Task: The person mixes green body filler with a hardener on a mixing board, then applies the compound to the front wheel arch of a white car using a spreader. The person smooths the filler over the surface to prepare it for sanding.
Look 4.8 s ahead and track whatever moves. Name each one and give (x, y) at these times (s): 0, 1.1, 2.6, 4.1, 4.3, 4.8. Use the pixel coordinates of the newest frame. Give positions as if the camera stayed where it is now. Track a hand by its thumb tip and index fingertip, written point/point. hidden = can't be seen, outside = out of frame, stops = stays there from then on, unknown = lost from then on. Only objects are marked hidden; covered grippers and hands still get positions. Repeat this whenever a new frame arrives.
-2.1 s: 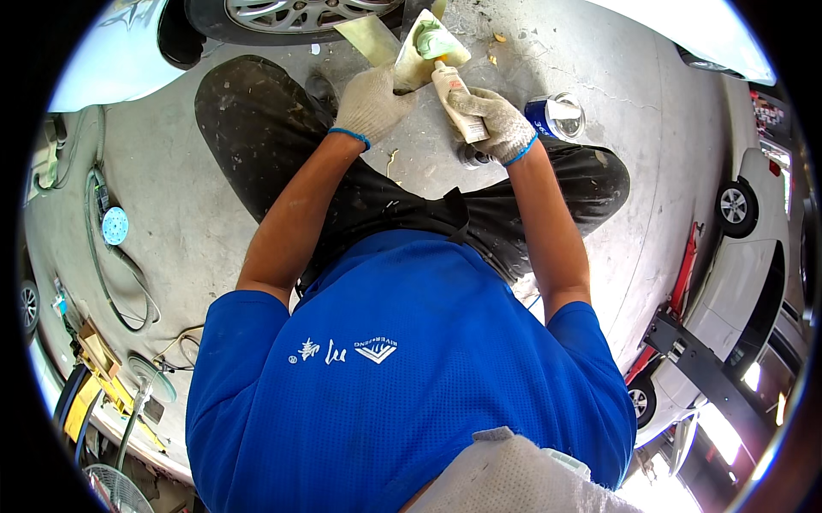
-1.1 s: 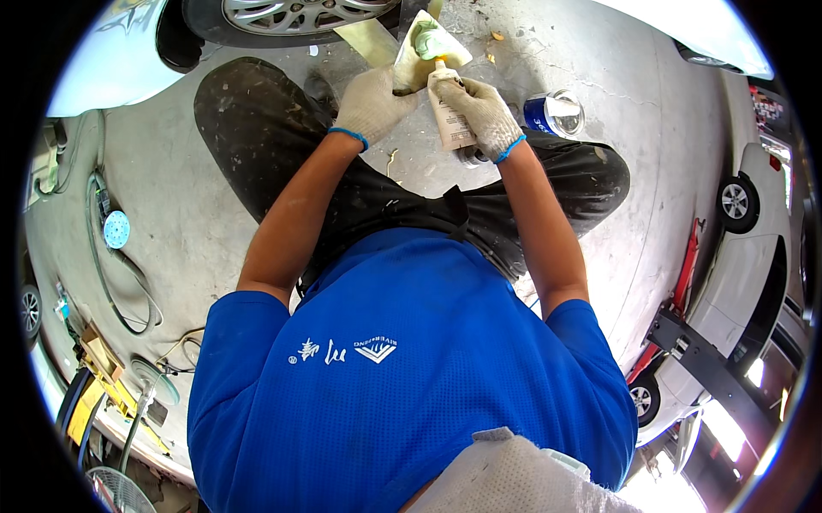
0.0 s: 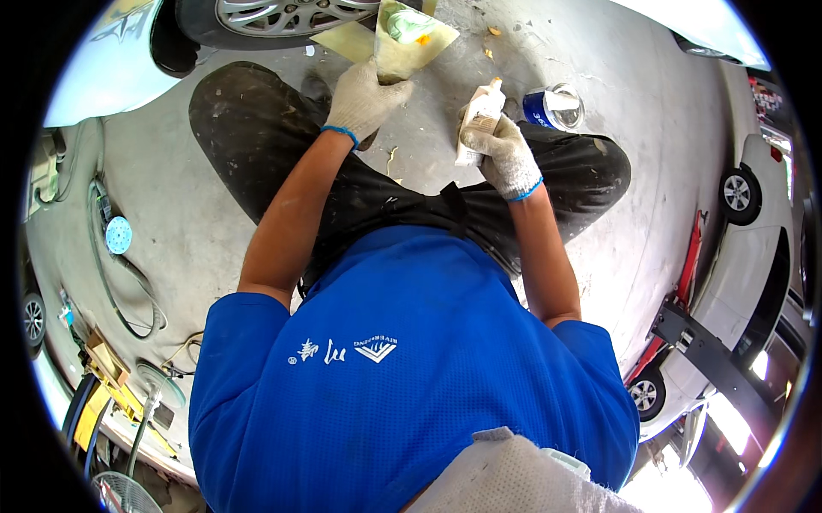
white hardener tube: (479, 122) (450, 111) (458, 104) (579, 106) stops
triangular putty knife: (410, 42) (422, 49) (430, 52) (399, 50) (422, 57) (474, 88)
flat rectangular spreader: (347, 41) (358, 37) (370, 37) (358, 43) (377, 42) (493, 21)
left hand: (411, 85)/(397, 72) (420, 89)/(404, 73) (420, 94)/(410, 72) (400, 93)/(393, 87) (425, 105)/(419, 97) (465, 164)/(468, 132)
right hand: (466, 134)/(463, 111) (447, 89)/(434, 88) (455, 74)/(438, 87) (546, 177)/(547, 176) (600, 149)/(602, 140) (509, 71)/(491, 46)

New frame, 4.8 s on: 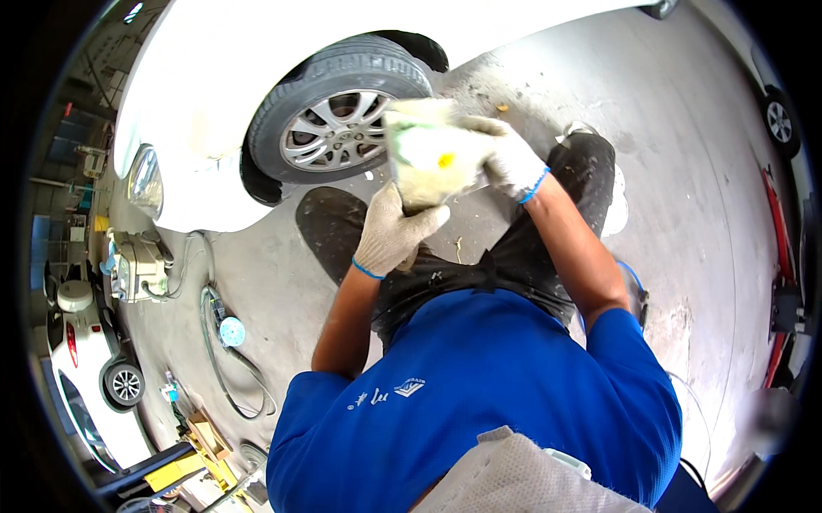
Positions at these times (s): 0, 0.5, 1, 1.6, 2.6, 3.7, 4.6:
triangular putty knife: (430, 160) (348, 91) (363, 104) (399, 126) (416, 113) (405, 109) (399, 124)
flat rectangular spreader: (426, 113) (443, 131) (471, 127) (430, 141) (447, 77) (439, 72) (484, 63)
left hand: (446, 211)/(442, 190) (407, 139)/(396, 126) (403, 150)/(395, 130) (387, 138)/(382, 135) (437, 156)/(428, 148) (430, 160)/(427, 145) (430, 162)/(421, 149)
right hand: (459, 138)/(450, 127) (462, 123)/(451, 114) (488, 120)/(481, 111) (444, 125)/(427, 115) (475, 90)/(456, 74) (481, 75)/(455, 61) (498, 60)/(491, 48)

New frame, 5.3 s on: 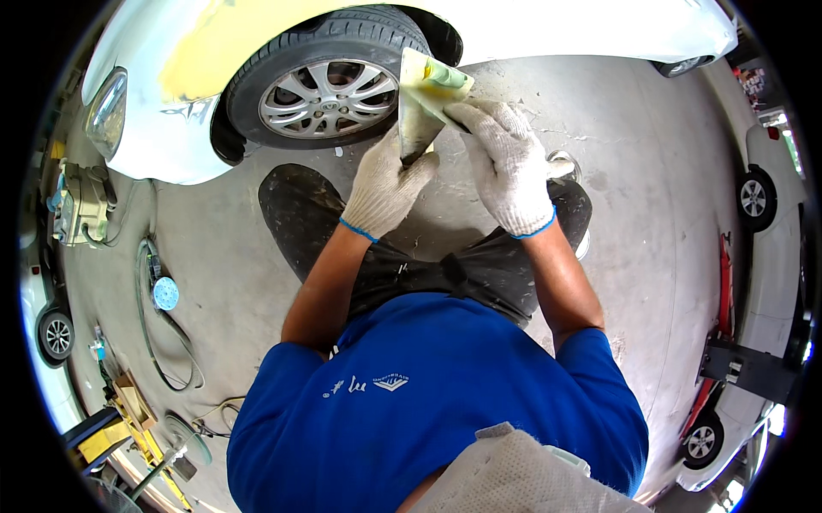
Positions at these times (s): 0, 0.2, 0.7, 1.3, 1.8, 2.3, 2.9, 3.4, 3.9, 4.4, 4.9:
triangular putty knife: (419, 109) (433, 104) (429, 107) (433, 110) (441, 96) (458, 109) (447, 97) (432, 98) (438, 101) (427, 93) (439, 102)
flat rectangular spreader: (439, 99) (469, 83) (479, 77) (462, 86) (479, 84) (492, 80) (493, 78) (495, 70) (468, 82) (511, 74) (471, 79)
left hand: (434, 158)/(428, 126) (438, 160)/(434, 131) (440, 167)/(439, 151) (450, 156)/(442, 140) (450, 155)/(445, 129) (464, 165)/(462, 146) (450, 155)/(447, 129) (446, 155)/(443, 139) (452, 153)/(447, 139) (447, 153)/(442, 135) (454, 152)/(445, 139)
right hand: (482, 129)/(464, 109) (495, 114)/(482, 88) (506, 99)/(495, 73) (511, 112)/(491, 90) (517, 114)/(497, 90) (534, 110)/(518, 84) (520, 119)/(500, 93) (535, 89)/(520, 65) (506, 119)/(494, 92) (537, 107)/(531, 79) (510, 120)/(499, 88)

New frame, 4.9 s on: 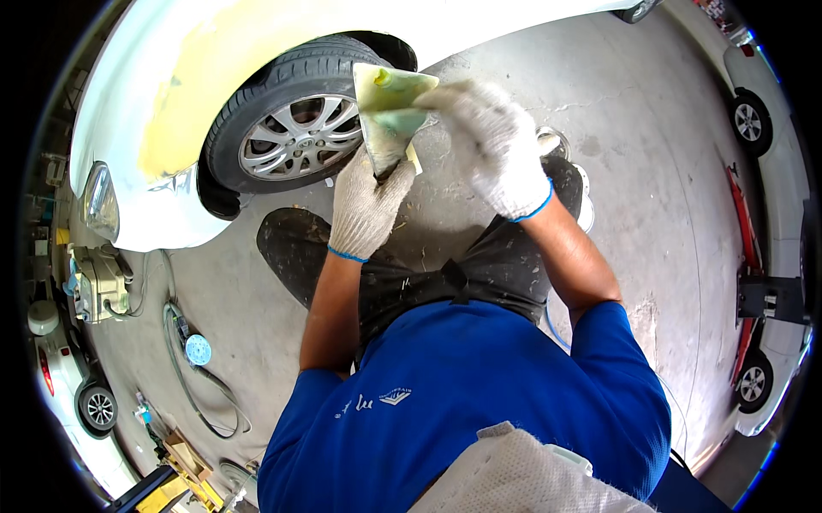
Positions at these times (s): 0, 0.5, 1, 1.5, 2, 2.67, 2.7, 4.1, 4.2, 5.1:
triangular putty knife: (388, 121) (405, 113) (398, 107) (410, 108) (413, 105) (411, 103) (407, 102) (394, 116) (392, 122) (393, 114)
flat rectangular spreader: (401, 92) (427, 69) (432, 80) (435, 63) (434, 79) (448, 68) (455, 63) (449, 95) (401, 111) (459, 108)
left hand: (414, 165)/(405, 153) (425, 174)/(417, 155) (421, 160)/(411, 141) (432, 170)/(423, 148) (426, 162)/(420, 135) (430, 167)/(423, 141) (428, 166)/(419, 138) (421, 171)/(411, 150) (421, 170)/(409, 146) (409, 140)/(398, 126)
right hand: (454, 119)/(430, 93) (471, 82)/(443, 65) (467, 115)/(447, 87) (480, 84)/(454, 62) (467, 118)/(448, 86) (492, 71)/(472, 52) (499, 70)/(482, 51) (465, 114)/(445, 95) (445, 139)/(424, 116) (478, 91)/(472, 78)

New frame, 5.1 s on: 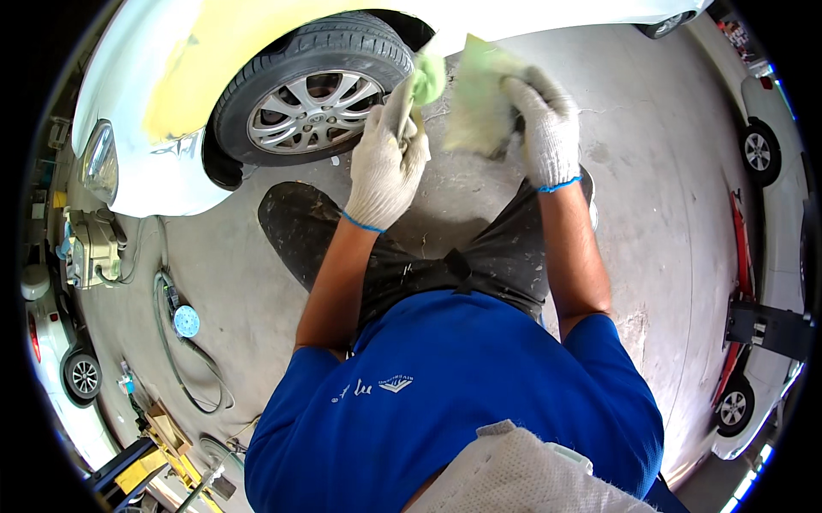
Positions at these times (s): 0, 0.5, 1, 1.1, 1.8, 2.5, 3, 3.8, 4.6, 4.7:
triangular putty knife: (419, 95) (405, 104) (415, 93) (418, 103) (433, 95) (439, 101) (425, 94) (436, 86) (424, 108) (418, 98)
flat rectangular spreader: (485, 97) (511, 70) (491, 75) (438, 94) (476, 65) (476, 57) (466, 83) (461, 145) (468, 82) (487, 75)
left hand: (432, 123)/(422, 107) (430, 149)/(420, 131) (438, 151)/(428, 129) (440, 150)/(431, 123) (445, 160)/(440, 138) (449, 159)/(443, 137) (440, 151)/(436, 133) (426, 127)/(414, 81) (436, 162)/(425, 144) (437, 158)/(426, 134)
right hand: (507, 83)/(502, 70) (539, 69)/(532, 47) (501, 95)/(485, 74) (486, 121)/(463, 98) (508, 75)/(489, 57) (513, 80)/(490, 59) (493, 115)/(483, 82) (484, 99)/(471, 84) (504, 84)/(486, 66) (495, 95)/(480, 73)

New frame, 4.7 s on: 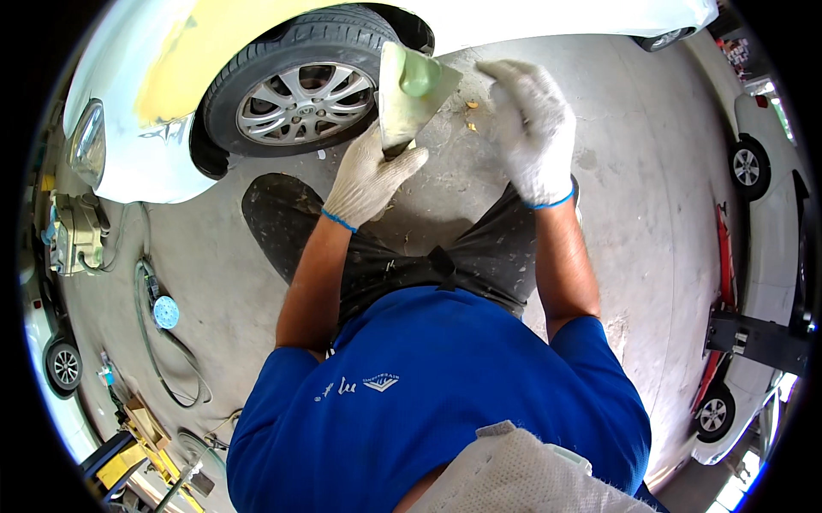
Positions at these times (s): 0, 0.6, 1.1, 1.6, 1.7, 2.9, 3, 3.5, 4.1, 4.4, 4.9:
triangular putty knife: (412, 94) (428, 98) (435, 91) (423, 100) (440, 105) (403, 81) (419, 75) (411, 110) (420, 107) (422, 105) (412, 95)
flat rectangular spreader: (483, 74) (469, 55) (447, 150) (520, 63) (487, 56) (500, 86) (464, 114) (498, 88) (441, 92) (437, 84) (492, 72)
left hand: (427, 154)/(417, 130) (436, 161)/(433, 132) (405, 127)/(408, 77) (434, 155)/(421, 148) (441, 155)/(430, 148) (421, 141)/(412, 111) (409, 127)/(405, 81) (418, 156)/(414, 131) (436, 160)/(427, 130) (435, 163)/(429, 131) (429, 160)/(424, 124)
right hand: (489, 95)/(477, 72) (499, 71)/(479, 52) (472, 93)/(458, 80) (539, 69)/(534, 54) (513, 73)/(501, 61) (509, 83)/(505, 70) (490, 94)/(481, 82) (530, 76)/(523, 62) (484, 120)/(467, 94) (472, 112)/(455, 88) (514, 81)/(506, 64)

